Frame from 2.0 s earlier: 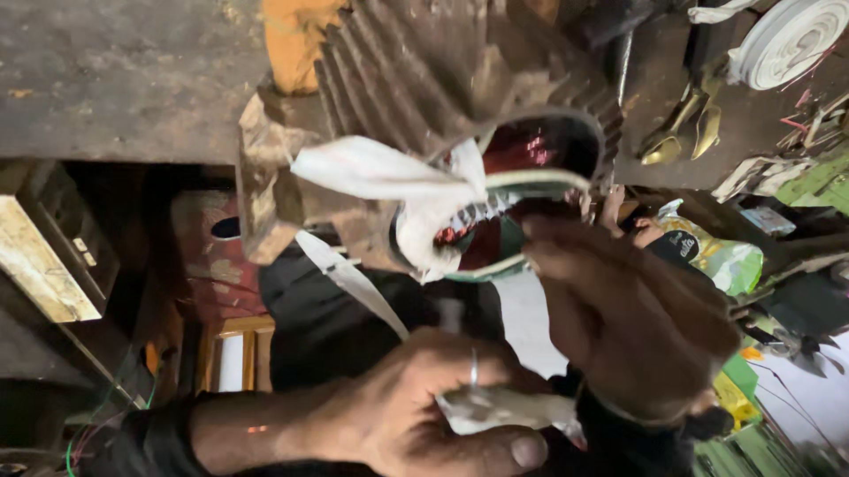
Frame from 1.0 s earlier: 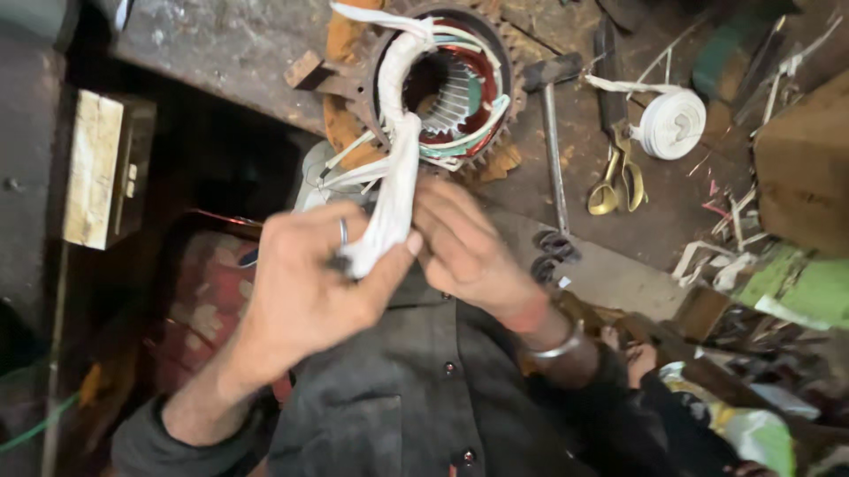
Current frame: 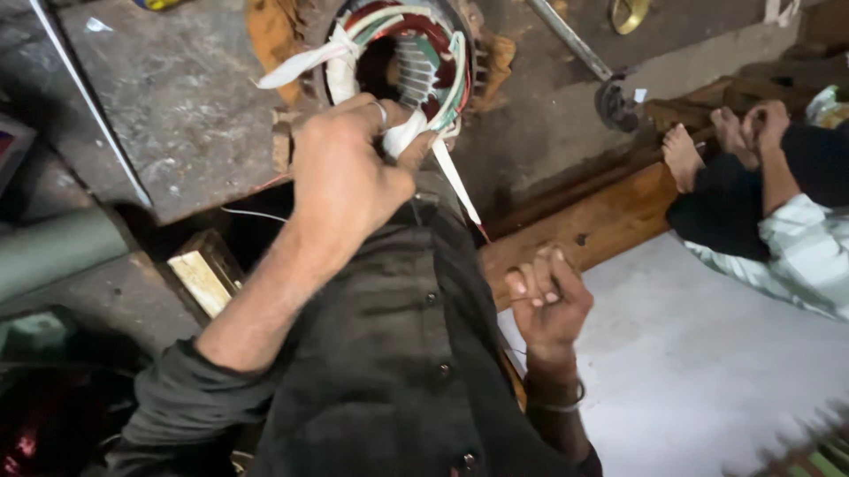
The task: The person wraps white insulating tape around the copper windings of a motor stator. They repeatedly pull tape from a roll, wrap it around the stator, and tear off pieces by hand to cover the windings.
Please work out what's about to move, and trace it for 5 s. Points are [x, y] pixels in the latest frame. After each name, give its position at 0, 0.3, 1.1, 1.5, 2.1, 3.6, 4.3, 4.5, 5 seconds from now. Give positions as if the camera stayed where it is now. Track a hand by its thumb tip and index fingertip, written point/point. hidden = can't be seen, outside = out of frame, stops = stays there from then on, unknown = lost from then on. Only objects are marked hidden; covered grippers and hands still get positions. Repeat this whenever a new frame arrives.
strip of white cloth tape: [411, 135] [386, 155] [278, 225] [386, 299] [361, 206] [428, 210] [473, 189] [491, 159] [497, 170]
left hand: [430, 139]/[410, 120] [403, 190]/[379, 110] [153, 248]/[193, 233] [403, 357]/[383, 306] [360, 251]/[354, 201] [340, 164]/[381, 152] [486, 238]/[469, 250] [405, 173]/[402, 167] [350, 256]/[281, 229]
right hand: [561, 255]/[553, 264] [523, 183]/[518, 171] [472, 154]/[469, 151] [515, 181]/[504, 188] [581, 223]/[596, 204] [464, 206]/[469, 196] [465, 157]/[441, 180] [495, 138]/[467, 171] [488, 137]/[455, 166]

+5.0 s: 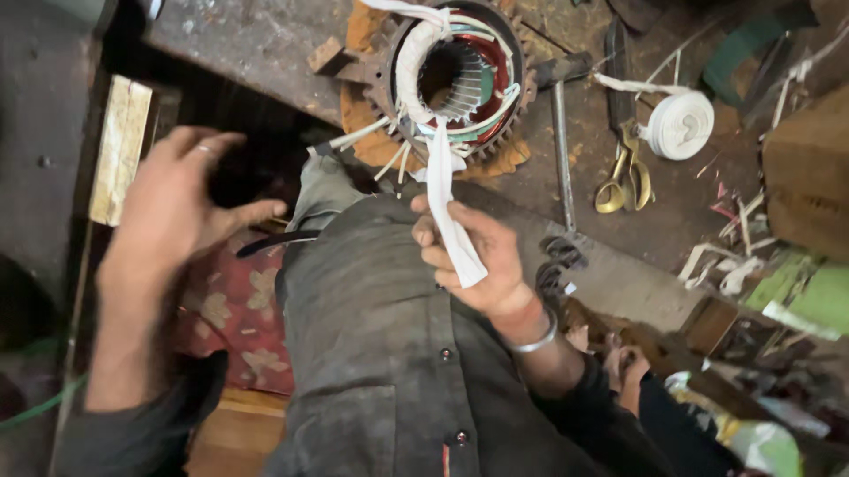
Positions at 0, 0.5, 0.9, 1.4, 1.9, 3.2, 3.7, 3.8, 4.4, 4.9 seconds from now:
motor stator with copper windings: [448, 77] [448, 77] [448, 77] [448, 77] [448, 77] [448, 77] [448, 77] [448, 77] [448, 77] [455, 46]
strip of white cloth tape: [451, 232] [407, 239] [348, 236] [400, 166] [518, 162] [459, 90] [462, 74] [458, 72] [447, 86] [422, 94]
left hand: [281, 204]/[243, 132] [407, 197]/[400, 203] [361, 121]/[373, 144] [382, 167]/[393, 176] [515, 106]/[554, 120] [403, 153]/[410, 135] [415, 154]/[418, 125] [412, 153]/[416, 135] [394, 156]/[423, 138] [403, 162]/[418, 131]
right hand: [462, 201]/[421, 206] [430, 259]/[429, 238] [373, 255]/[379, 213] [377, 253]/[384, 238] [433, 181]/[447, 165] [459, 137]/[468, 123] [452, 134]/[464, 120] [451, 133]/[458, 116] [454, 126]/[463, 113] [437, 123]/[443, 111]

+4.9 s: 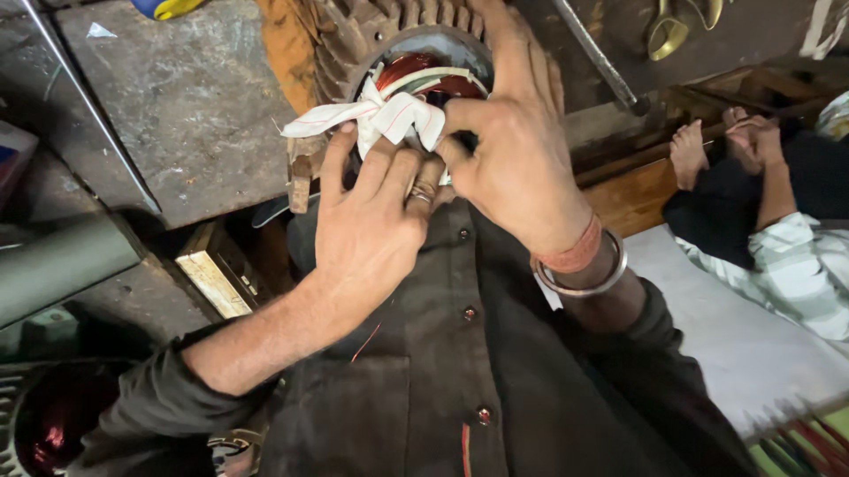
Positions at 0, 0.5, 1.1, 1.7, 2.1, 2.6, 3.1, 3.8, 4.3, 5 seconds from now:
strip of white cloth tape: [409, 119] [401, 109] [425, 111] [495, 213] [498, 187] [480, 194] [524, 200] [502, 214] [506, 215] [499, 235]
left hand: [433, 196]/[428, 157] [429, 189]/[419, 148] [443, 189]/[430, 160] [431, 191]/[429, 164] [451, 179]/[424, 157] [435, 201]/[427, 178] [484, 195]/[446, 142] [469, 182]/[459, 153] [467, 172]/[453, 152] [566, 67]/[509, 91]
right hand: [440, 136]/[440, 125] [429, 128]/[430, 114] [464, 187]/[486, 161] [559, 240]/[563, 212] [489, 198]/[496, 218] [523, 220]/[509, 257] [556, 162]/[521, 202] [529, 175]/[488, 173] [540, 178]/[494, 177] [523, 213]/[489, 223]

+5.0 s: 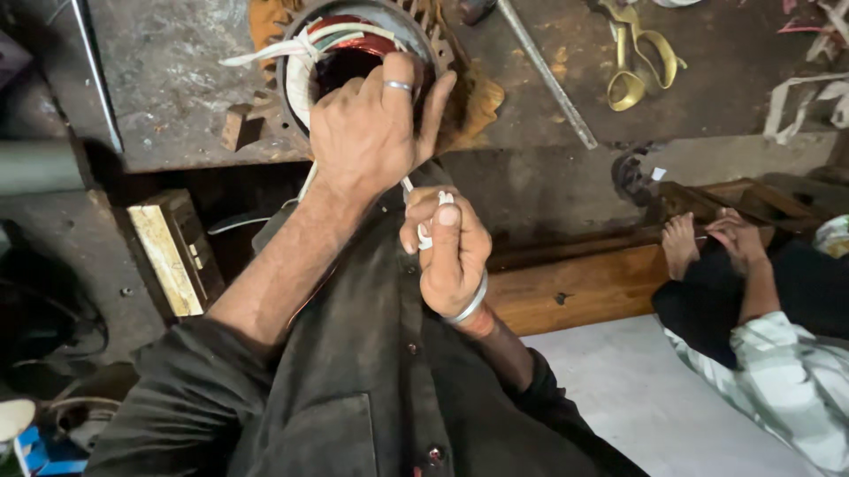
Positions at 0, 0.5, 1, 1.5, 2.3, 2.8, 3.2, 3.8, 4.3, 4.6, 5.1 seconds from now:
strip of white cloth tape: [424, 228] [424, 202] [398, 192] [394, 251] [377, 284] [358, 234] [373, 251] [619, 304] [569, 316] [484, 255] [459, 245]
left hand: [478, 48]/[420, 56] [487, 76]/[410, 45] [425, 154]/[393, 118] [371, 203]/[375, 192] [357, 212]/[365, 218] [342, 236]/[351, 220] [359, 230]/[372, 217] [389, 273]/[378, 253] [378, 323]/[374, 302] [419, 246]/[421, 210] [430, 206]/[437, 203]
right hand: [450, 209]/[417, 216] [447, 218]/[417, 230] [413, 232]/[398, 244] [399, 298]/[390, 296] [397, 324]/[402, 320] [383, 212]/[369, 184] [407, 215]/[389, 193] [812, 330]/[840, 338] outside [569, 214]/[577, 236] [473, 252]/[464, 228]

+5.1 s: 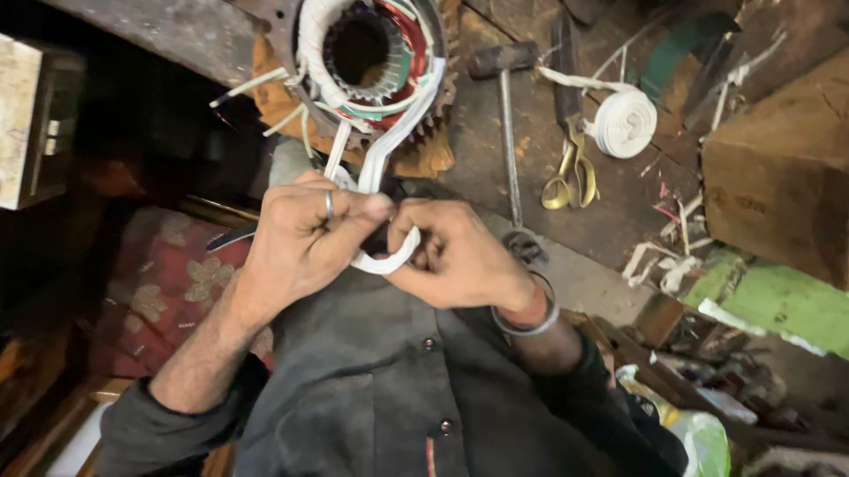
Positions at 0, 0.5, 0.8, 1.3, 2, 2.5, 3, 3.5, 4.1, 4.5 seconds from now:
strip of white cloth tape: [385, 258] [405, 261] [402, 251] [330, 173] [342, 215] [377, 234] [348, 260] [359, 186] [326, 73] [283, 45]
left hand: [379, 207]/[385, 209] [413, 216]/[381, 230] [398, 268]/[384, 254] [397, 263]/[381, 253] [387, 317]/[377, 241] [333, 309]/[314, 264] [348, 261]/[338, 227] [357, 272]/[331, 226] [394, 177]/[372, 149] [373, 160]/[367, 151]
right hand: [391, 272]/[392, 246] [425, 191]/[420, 179] [472, 255]/[477, 260] [592, 194]/[613, 191] [489, 220]/[493, 192] [482, 152]/[483, 126] [446, 162]/[450, 132] [409, 90]/[394, 57] [379, 80]/[369, 60] [416, 56]/[402, 28]

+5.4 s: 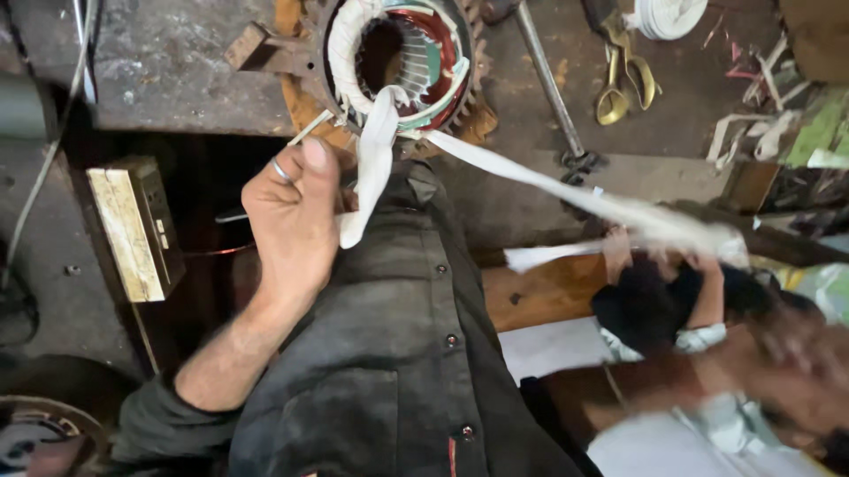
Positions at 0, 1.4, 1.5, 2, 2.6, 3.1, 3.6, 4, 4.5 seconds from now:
strip of white cloth tape: [531, 179] [457, 81] [453, 80] [460, 85] [447, 64] [443, 54] [437, 63] [429, 57] [466, 236]
left hand: [316, 150]/[346, 176] [397, 149]/[404, 110] [408, 167]/[418, 132] [390, 157]/[393, 142] [393, 156]/[392, 148] [387, 176]/[402, 129] [402, 163]/[404, 125] [411, 149]/[404, 117] [407, 146]/[398, 119]
right hand: outside [445, 151]/[450, 142] [443, 162]/[453, 153] [448, 169]/[463, 164] [441, 108]/[458, 105] [423, 105]/[412, 82] [525, 96]/[525, 90] [426, 170]/[441, 146] [502, 274]/[501, 271]

